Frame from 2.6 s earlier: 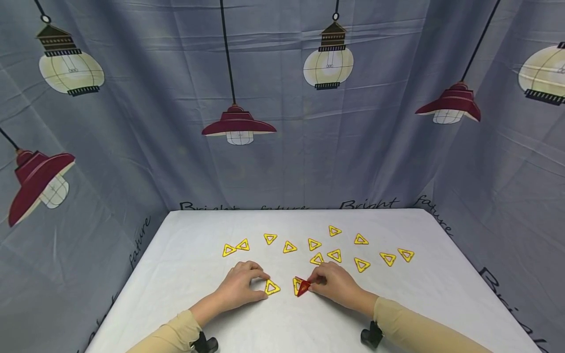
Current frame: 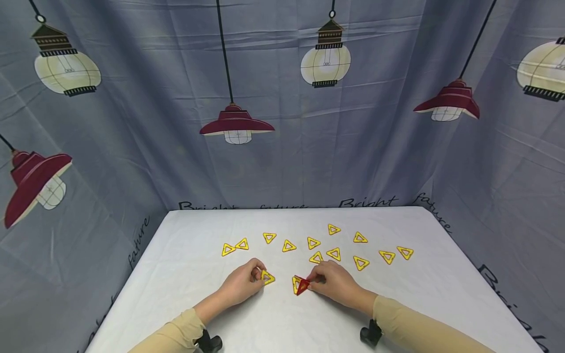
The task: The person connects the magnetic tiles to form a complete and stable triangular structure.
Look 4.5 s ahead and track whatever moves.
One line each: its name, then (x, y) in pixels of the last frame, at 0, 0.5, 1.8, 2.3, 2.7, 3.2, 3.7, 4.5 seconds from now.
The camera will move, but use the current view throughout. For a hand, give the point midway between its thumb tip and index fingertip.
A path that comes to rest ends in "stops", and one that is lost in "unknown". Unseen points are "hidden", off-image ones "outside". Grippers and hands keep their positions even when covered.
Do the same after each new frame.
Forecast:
red and yellow triangular magnetic tile: (267, 277) (267, 281) (275, 281) (283, 281) (285, 281) (289, 282) stops
left hand: (269, 279) (273, 285) (284, 288) (291, 287) (294, 287) (297, 287) stops

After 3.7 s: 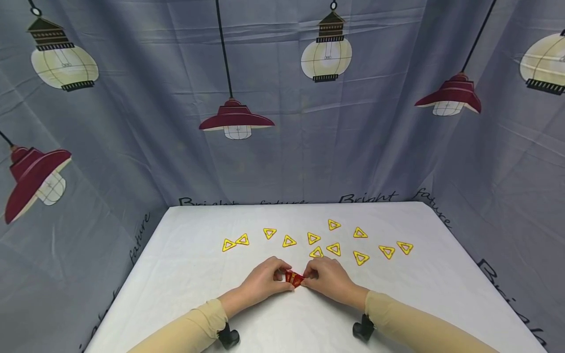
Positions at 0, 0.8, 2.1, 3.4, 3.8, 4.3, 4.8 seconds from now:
red and yellow magnetic tile assembly: (297, 279) (296, 279) (293, 279) (269, 261) (262, 254) (261, 249) (260, 249)
red and yellow triangular magnetic tile: (289, 277) (291, 276) (290, 277) (266, 260) (260, 252) stops
left hand: (298, 281) (300, 281) (292, 282) (268, 265) (261, 257) stops
right hand: (308, 282) (304, 282) (305, 283) (281, 267) (274, 259) (272, 254) (273, 255)

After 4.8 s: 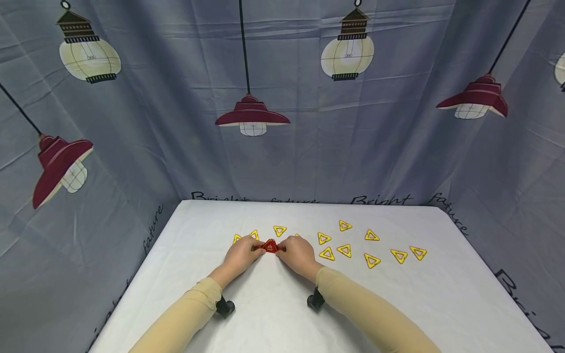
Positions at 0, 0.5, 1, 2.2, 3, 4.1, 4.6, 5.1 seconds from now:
yellow triangular magnetic tile: (237, 238) (237, 238) (237, 238) (237, 238) (238, 240) (243, 263) (275, 283) (306, 288)
left hand: (270, 250) (267, 253) (261, 261) (249, 249) (249, 250) (251, 275) (281, 296) (310, 301)
right hand: (282, 253) (286, 258) (296, 269) (377, 272) stops

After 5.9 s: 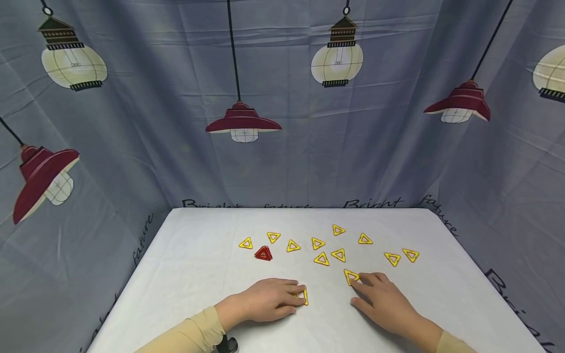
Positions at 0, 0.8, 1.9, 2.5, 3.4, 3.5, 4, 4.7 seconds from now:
yellow triangular magnetic tile: (351, 277) (322, 301) (320, 303) (320, 303) (322, 299) (322, 299) (321, 297) (318, 294)
right hand: (356, 293) (324, 322) (321, 306) (321, 306) (323, 302) (323, 301) (322, 299) (320, 297)

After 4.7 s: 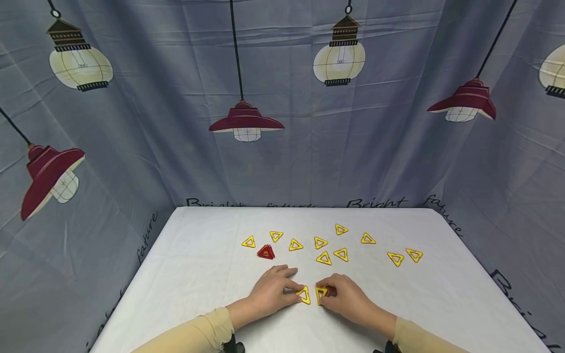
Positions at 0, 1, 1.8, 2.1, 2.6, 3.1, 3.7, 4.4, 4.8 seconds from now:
yellow triangular magnetic tile: (249, 242) (249, 242) (249, 242) (249, 242) (249, 242) (249, 242) (251, 243) (237, 259) (241, 272)
left hand: (308, 295) (308, 295) (308, 295) (307, 288) (282, 244) (250, 245) (255, 251) (242, 269) (247, 282)

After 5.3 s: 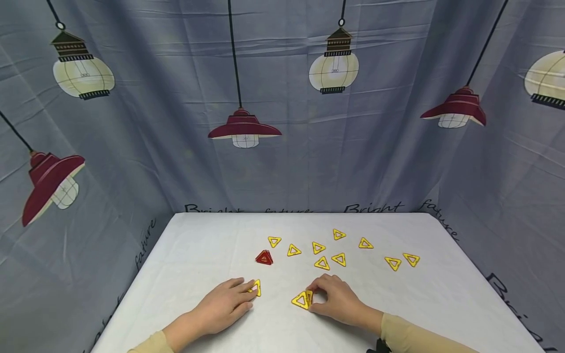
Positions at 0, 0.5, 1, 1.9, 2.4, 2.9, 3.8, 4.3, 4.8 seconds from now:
yellow triangular magnetic tile: (254, 284) (269, 291) (279, 287) (279, 286) (280, 286) (280, 285) (279, 281) (276, 283) (280, 286)

